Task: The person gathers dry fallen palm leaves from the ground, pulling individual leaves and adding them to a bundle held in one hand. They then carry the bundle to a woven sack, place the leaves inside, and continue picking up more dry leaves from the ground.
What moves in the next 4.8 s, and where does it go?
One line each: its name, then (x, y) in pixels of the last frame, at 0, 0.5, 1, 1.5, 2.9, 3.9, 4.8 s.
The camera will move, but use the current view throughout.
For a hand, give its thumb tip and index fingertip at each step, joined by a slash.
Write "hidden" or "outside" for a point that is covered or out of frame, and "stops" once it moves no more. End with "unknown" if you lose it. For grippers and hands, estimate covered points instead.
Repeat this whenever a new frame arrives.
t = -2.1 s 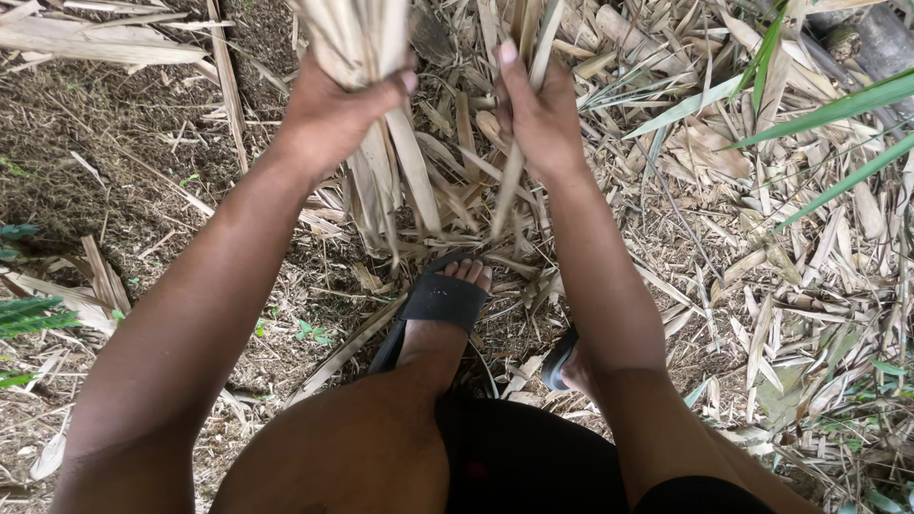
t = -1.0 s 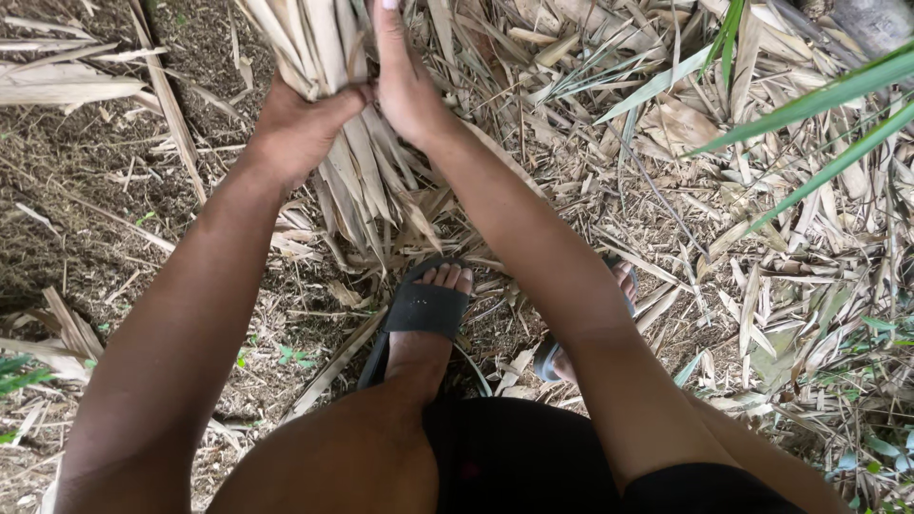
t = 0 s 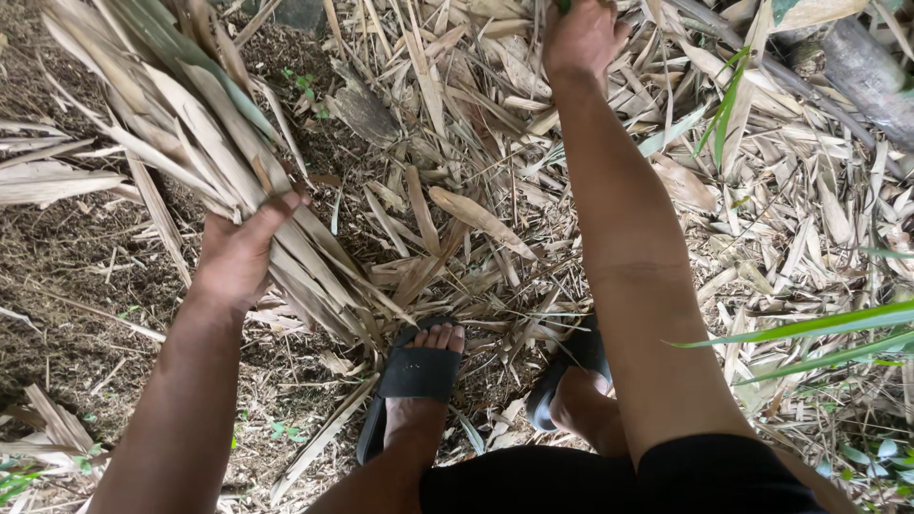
bundle of dry leaves: (243, 178) (295, 161) (366, 141) (478, 141) (613, 282) (590, 274) (572, 252)
small bunch of tan leaves: hidden (552, 40) (499, 103) (517, 134) hidden hidden hidden
slender pointed dry leaf: hidden hidden hidden hidden (572, 341) (592, 307) hidden
left hand: (294, 201)/(276, 159) (347, 175)/(325, 141) (410, 161)/(404, 129) (510, 180)/(502, 163) (606, 306)/(606, 287) (596, 306)/(601, 273) (583, 280)/(572, 258)

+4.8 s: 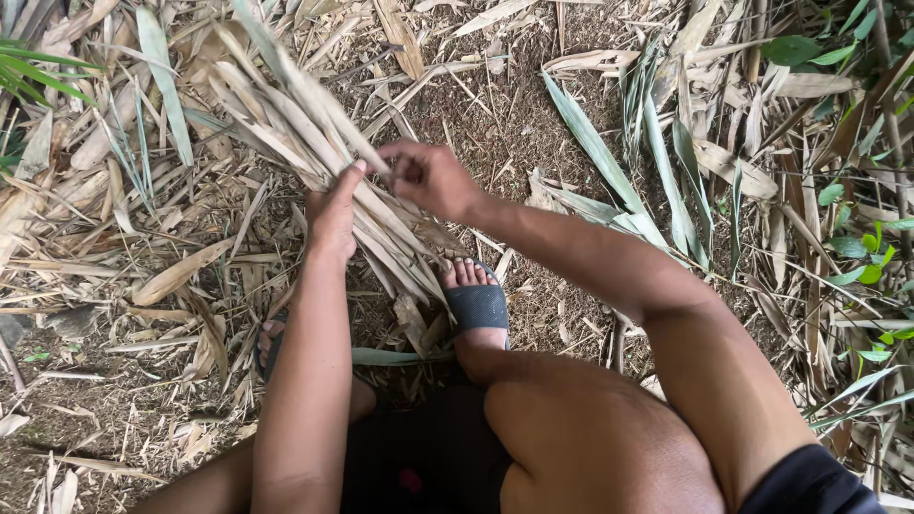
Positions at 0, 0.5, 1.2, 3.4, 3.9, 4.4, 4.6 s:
bundle of dry leaves: (331, 164) (310, 178) (308, 208) outside outside outside outside
left hand: (361, 164)/(358, 158) (341, 171)/(340, 176) (330, 195)/(328, 194) outside outside outside outside
right hand: (401, 182)/(379, 159) (394, 172)/(380, 172) (413, 159)/(417, 160) (543, 28)/outside (504, 43)/outside (512, 19)/(515, 13) (512, 23)/(514, 19)

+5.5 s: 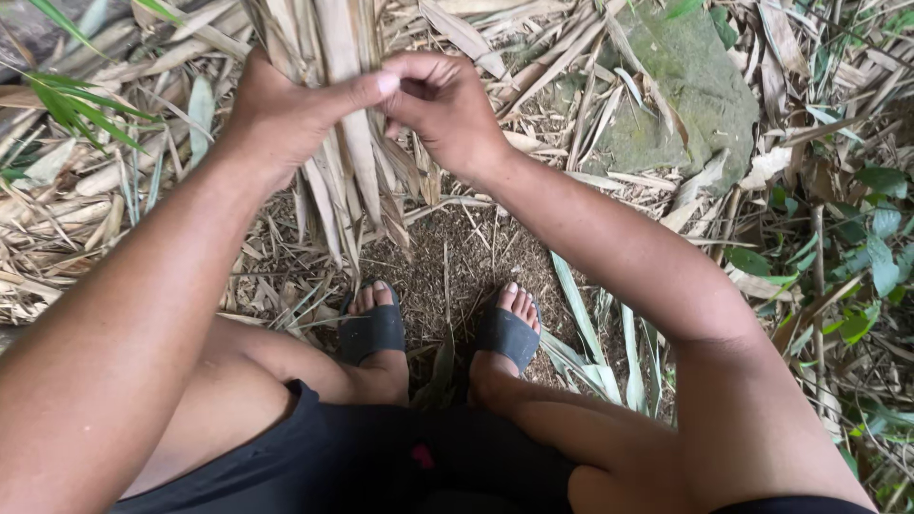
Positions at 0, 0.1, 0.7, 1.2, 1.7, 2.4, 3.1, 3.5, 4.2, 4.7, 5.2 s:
bundle of dry leaves: (326, 71) (321, 72) (291, 67) (271, 72) (285, 57) (292, 81) (172, 89) (217, 63) (308, 83) (234, 83) (191, 91)
short beige dry leaf: (520, 141) (520, 141) (520, 141) (512, 143) (452, 74) (351, 118) hidden hidden hidden hidden hidden
slim brownish dry leaf: hidden hidden (533, 72) (533, 72) (533, 72) (533, 72) (533, 72) (519, 43) (404, 30) hidden hidden
broad pale dry leaf: (464, 39) (464, 39) (464, 39) (464, 39) (464, 39) (464, 39) (464, 39) (464, 39) (464, 39) (464, 39) (443, 45)
left hand: (381, 81)/(355, 48) (371, 71)/(354, 45) (329, 57)/(319, 35) (314, 81)/(281, 61) (330, 81)/(310, 54) (328, 95)/(325, 81) (233, 93)/(202, 38) (278, 69)/(252, 12) (358, 106)/(352, 72) (285, 108)/(263, 84) (259, 102)/(221, 68)
right hand: (379, 92)/(370, 82) (385, 96)/(366, 75) (508, 117)/(514, 111) (540, 164)/(537, 153) (444, 130)/(442, 116) (370, 143)/(338, 119) (528, 86)/(534, 74) (507, 71)/(511, 57) (365, 81)/(360, 75) (448, 87)/(439, 89) (460, 98)/(439, 79)

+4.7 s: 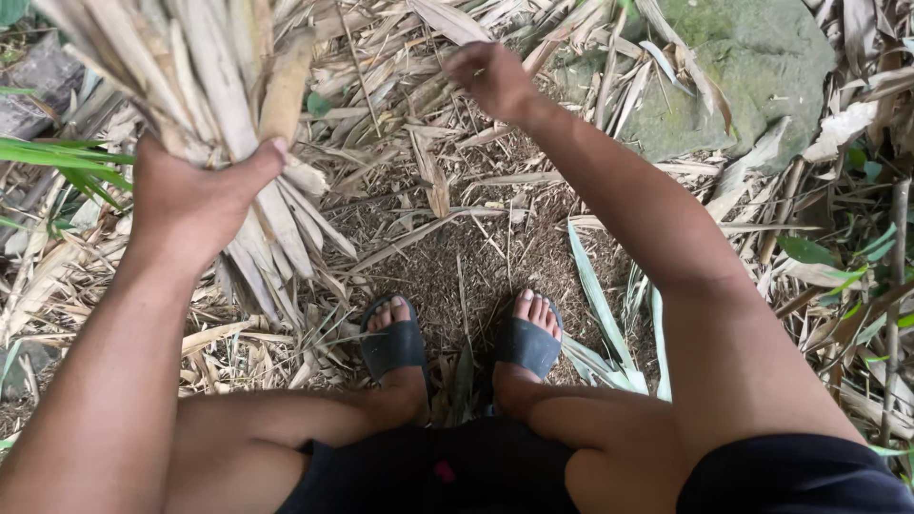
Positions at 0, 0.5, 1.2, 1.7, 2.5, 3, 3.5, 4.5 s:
bundle of dry leaves: (221, 136) (180, 156) (222, 137) (263, 146) (187, 162) (160, 174) (291, 140) (188, 146)
broad pale dry leaf: (450, 20) (443, 32) (422, 60) (312, 114) hidden hidden hidden hidden
long rolled dry leaf: hidden hidden hidden hidden (587, 39) (577, 44) (425, 120) hidden
left hand: (274, 154)/(251, 127) (246, 155)/(207, 122) (275, 134)/(255, 102) (313, 141)/(293, 96) (252, 163)/(216, 114) (223, 167)/(164, 122) (338, 156)/(319, 113) (249, 133)/(203, 82)
right hand: (454, 76)/(445, 78) (472, 80)/(449, 60) (425, 46)/(420, 43) (324, 152)/(314, 149) (564, 36)/(587, 12) (563, 19)/(570, 29) (415, 177)/(423, 118) (506, 82)/(515, 66)

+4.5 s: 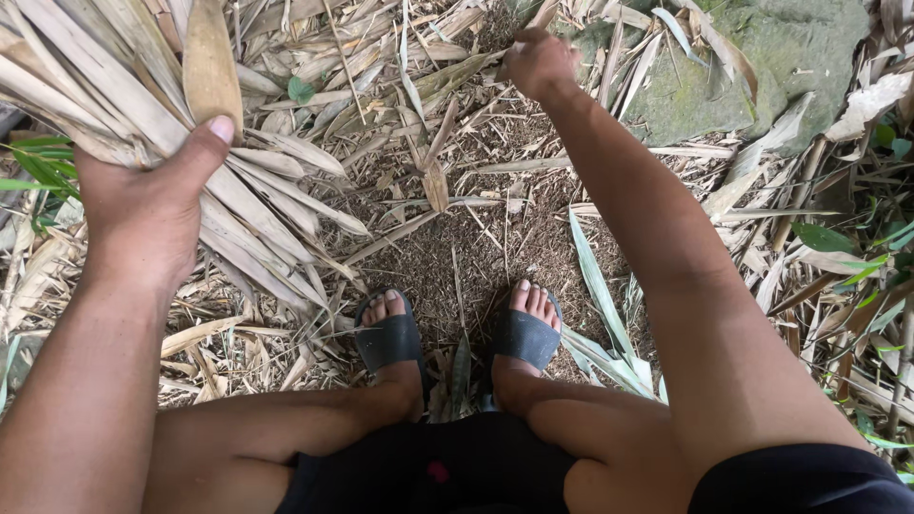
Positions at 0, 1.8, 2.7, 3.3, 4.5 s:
bundle of dry leaves: (157, 143) hidden (268, 201) (167, 204) (142, 247)
narrow dark tan leaf: hidden hidden outside (473, 54) hidden
right hand: (506, 55)/(516, 38) (604, 23)/(625, 20) outside (469, 40)/(469, 41) (337, 49)/(334, 26)

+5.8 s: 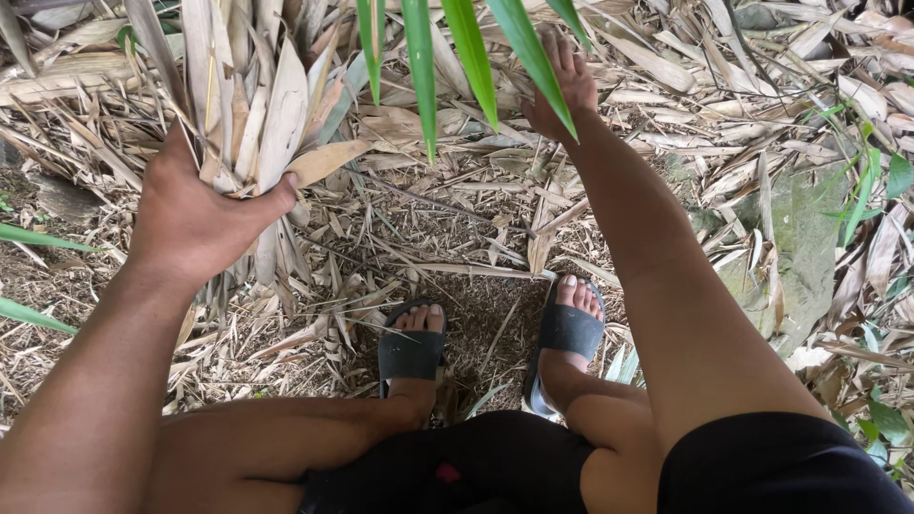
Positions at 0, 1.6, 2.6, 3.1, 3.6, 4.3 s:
bundle of dry leaves: (243, 150) (267, 177) (291, 154) (317, 169) (288, 163) (254, 166)
wide crinkled dry leaf: hidden hidden (549, 174) (481, 154) (384, 220) (352, 235)
left hand: (289, 187)/(229, 137) (308, 215)/(271, 155) (327, 174)/(286, 124) (353, 180)/(306, 144) (327, 168)/(314, 121) (295, 169)/(280, 134)
right hand: (516, 100)/(537, 39) (534, 12)/outside (550, 100)/(539, 93) (513, 90)/(503, 70) (362, 170)/(345, 122) (294, 187)/(299, 123)

